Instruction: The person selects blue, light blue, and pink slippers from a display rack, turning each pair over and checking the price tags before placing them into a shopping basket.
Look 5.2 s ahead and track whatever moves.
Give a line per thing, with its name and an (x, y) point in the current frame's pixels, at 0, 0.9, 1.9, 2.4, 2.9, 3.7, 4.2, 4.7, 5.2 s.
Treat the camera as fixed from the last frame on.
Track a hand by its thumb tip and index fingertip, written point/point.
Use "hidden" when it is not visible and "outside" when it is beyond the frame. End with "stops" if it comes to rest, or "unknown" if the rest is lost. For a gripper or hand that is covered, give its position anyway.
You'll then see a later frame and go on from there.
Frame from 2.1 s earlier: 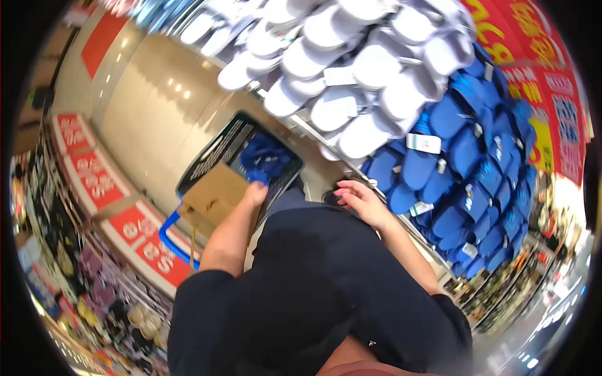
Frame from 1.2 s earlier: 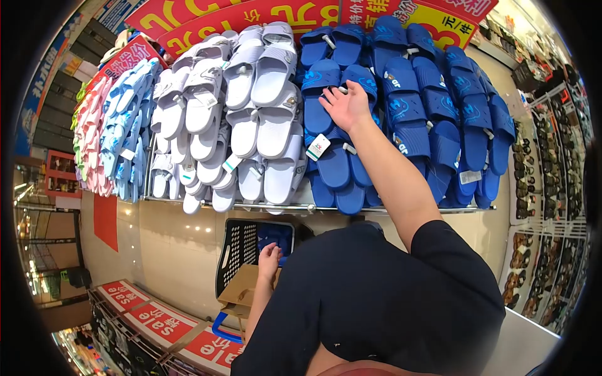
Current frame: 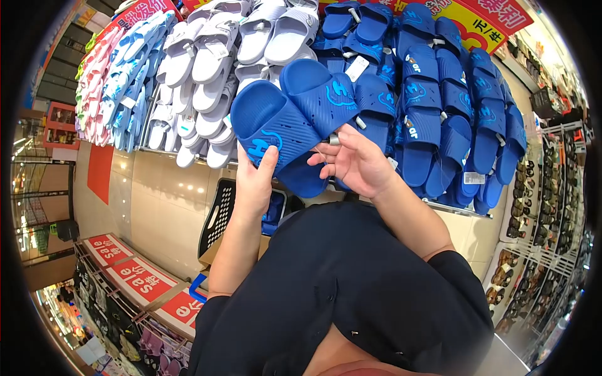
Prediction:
dark blue pair of slippers: (294, 118) (262, 149) (261, 133) (244, 125) (235, 149) (213, 174) (210, 210) (252, 220) (264, 211)
left hand: (273, 147)/(261, 126) (227, 188)/(228, 178) (208, 169)/(220, 157) (189, 154)/(202, 140) (202, 165)/(205, 166) (185, 196)/(183, 193) (197, 215)/(192, 214) (246, 222)/(246, 219) (270, 227)/(272, 226)
right hand: (341, 133)/(329, 136) (353, 149)/(360, 117) (349, 164)/(319, 140) (316, 194)/(310, 202) (318, 132)/(303, 139) (291, 185)/(278, 169) (267, 206)/(257, 197) (275, 201)/(272, 194) (282, 195)/(277, 188)

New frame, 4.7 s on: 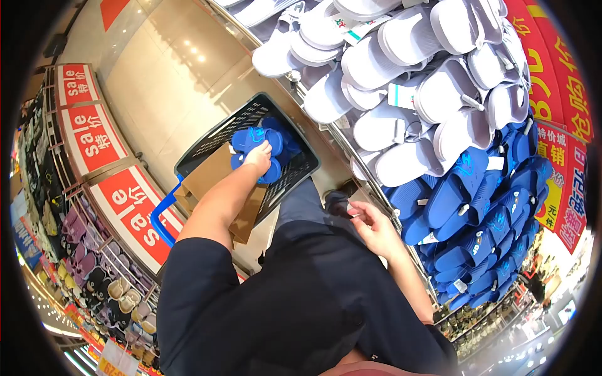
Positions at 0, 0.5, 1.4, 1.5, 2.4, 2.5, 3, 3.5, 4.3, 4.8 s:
dark blue pair of slippers: (256, 150) (270, 144) stops
left hand: (263, 167)/(263, 162) (288, 192)/(287, 190) (267, 211)/(265, 210) (259, 216)/(256, 213) (190, 251)/(189, 249) (189, 253)/(190, 250) (191, 259)/(173, 261) (290, 210)/(283, 192) (310, 169)/(314, 162) (322, 188)/(325, 180)
right hand: (355, 220)/(353, 204) (367, 219)/(364, 204) (440, 212)/(439, 197) (440, 209)/(439, 197) (440, 206)/(438, 197) (440, 207)/(438, 197) (439, 209)/(437, 198) (443, 210)/(440, 200) (452, 222)/(456, 218) (474, 213)/(475, 206)

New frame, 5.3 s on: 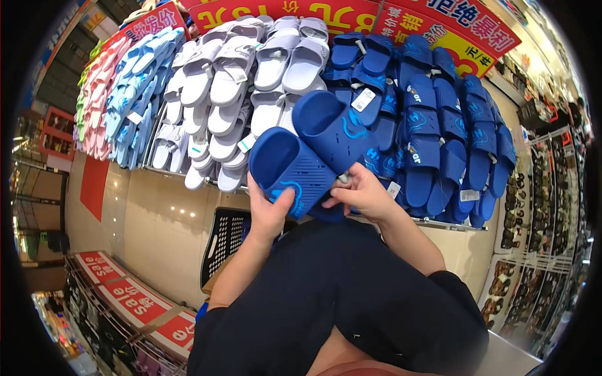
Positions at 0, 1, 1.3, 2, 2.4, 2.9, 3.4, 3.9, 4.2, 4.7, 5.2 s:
dark blue pair of slippers: (315, 155) (312, 155) (314, 159) (356, 142) (346, 155) (315, 157) (280, 201) (252, 237) (256, 248) (254, 236) (256, 239)
left hand: (290, 188)/(268, 157) (303, 173)/(236, 136) (300, 168)/(247, 136) (337, 226)/(313, 160) (349, 229)/(346, 174) (283, 199)/(276, 176) (262, 243)/(248, 230) (242, 261)/(241, 257) (245, 262)/(253, 259) (242, 249)/(250, 245) (254, 252)/(260, 253)
right hand: (332, 191)/(327, 170) (321, 191)/(326, 189) (321, 193)/(327, 190) (353, 136)/(345, 132) (356, 149)/(348, 145) (339, 172)/(344, 168) (277, 213)/(276, 214) (242, 236)/(228, 235) (268, 240)/(256, 233) (288, 235)/(283, 228) (298, 226)/(292, 218)

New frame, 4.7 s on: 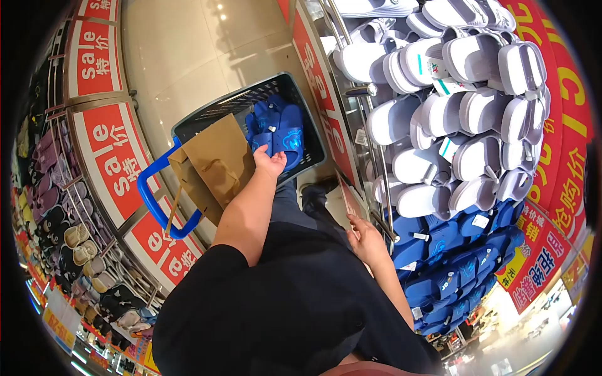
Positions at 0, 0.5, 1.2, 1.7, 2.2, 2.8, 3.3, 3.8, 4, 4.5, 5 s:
dark blue pair of slippers: (277, 132) (271, 129) (275, 131) (275, 131) (275, 131) (257, 134) (254, 136) (261, 134) (260, 133) (257, 133) (254, 120)
black shopping basket with blue handle: (245, 143) (245, 143) (245, 143) (245, 143) (245, 143) (225, 149) (223, 147) (228, 149) (230, 147) (234, 143) (235, 129)
left hand: (265, 143)/(272, 146) (264, 151)/(266, 154) (292, 172)/(292, 170) (271, 178)/(267, 169) (180, 226)/(153, 220) (152, 221)/(128, 214) (153, 223)/(131, 217) (155, 231)/(131, 224) (159, 234)/(135, 227) (173, 243)/(146, 239) (188, 236)/(168, 232)
right hand: (350, 232)/(351, 216) (363, 234)/(365, 218) (374, 253)/(377, 240) (397, 254)/(398, 242) (394, 259)/(392, 248) (370, 260)/(372, 249) (316, 254)/(321, 241) (305, 243)/(309, 227) (308, 234)/(311, 218) (328, 211)/(328, 196) (348, 197)/(346, 180)

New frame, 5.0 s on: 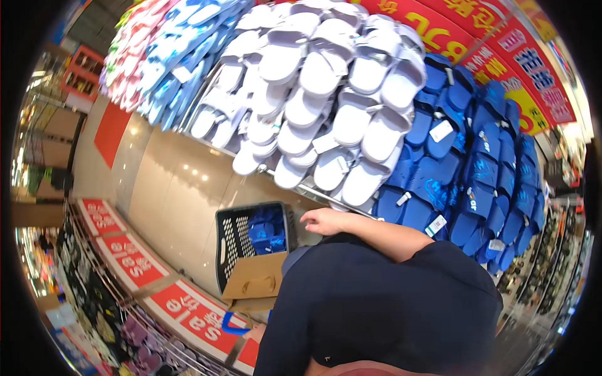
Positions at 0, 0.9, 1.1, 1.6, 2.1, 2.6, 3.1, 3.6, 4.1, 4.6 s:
dark blue pair of slippers: (266, 232) (246, 219) (242, 215) (231, 209) (226, 207) (208, 207) (194, 204) (176, 190) (166, 179) (162, 176)
black shopping basket with blue handle: (254, 246) (241, 228) (236, 224) (224, 218) (212, 220) (188, 220) (172, 215) (153, 196) (145, 179) (139, 179)
light blue pair of slippers: (193, 47) (193, 47) (193, 47) (193, 47) (193, 47) (193, 47) (193, 47) (193, 47) (193, 47) (187, 63)
left hand: (257, 324)/(243, 329) (251, 291)/(252, 288) (248, 284)/(248, 280) (231, 267)/(236, 264) (221, 261)/(230, 252) (200, 241)/(214, 242) (179, 231)/(190, 230) (156, 218)/(166, 217) (133, 228)/(140, 227) (117, 225)/(127, 226)
right hand: (308, 229)/(303, 221) (317, 222)/(311, 214) (316, 220)/(310, 211) (321, 220)/(316, 211) (296, 227)/(292, 218) (229, 242)/(226, 233) (207, 239)/(206, 230) (180, 197)/(181, 192) (153, 107)/(154, 103) (148, 74)/(156, 64)

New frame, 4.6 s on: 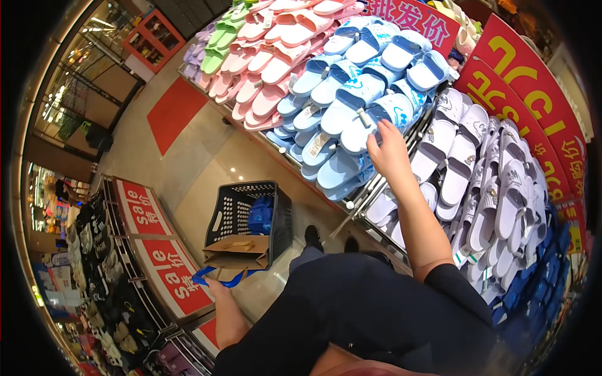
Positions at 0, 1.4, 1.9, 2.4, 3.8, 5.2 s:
dark blue pair of slippers: (261, 215) (263, 194) (263, 194) hidden hidden hidden
black shopping basket with blue handle: (246, 226) (232, 195) (241, 185) stops
light blue pair of slippers: (367, 115) (381, 115) (358, 144) (315, 165) (278, 135) (270, 134)
left hand: (202, 273)/(213, 272) (188, 237)/(198, 241) (215, 203)/(201, 196) (274, 134)/(312, 124) (234, 106)/(265, 93) (234, 106)/(258, 93)
right hand: (370, 135)/(380, 122) (358, 101)/(373, 112) (360, 133)/(370, 139) (332, 174)/(337, 151) (345, 117)/(314, 135) (286, 184)/(298, 154)

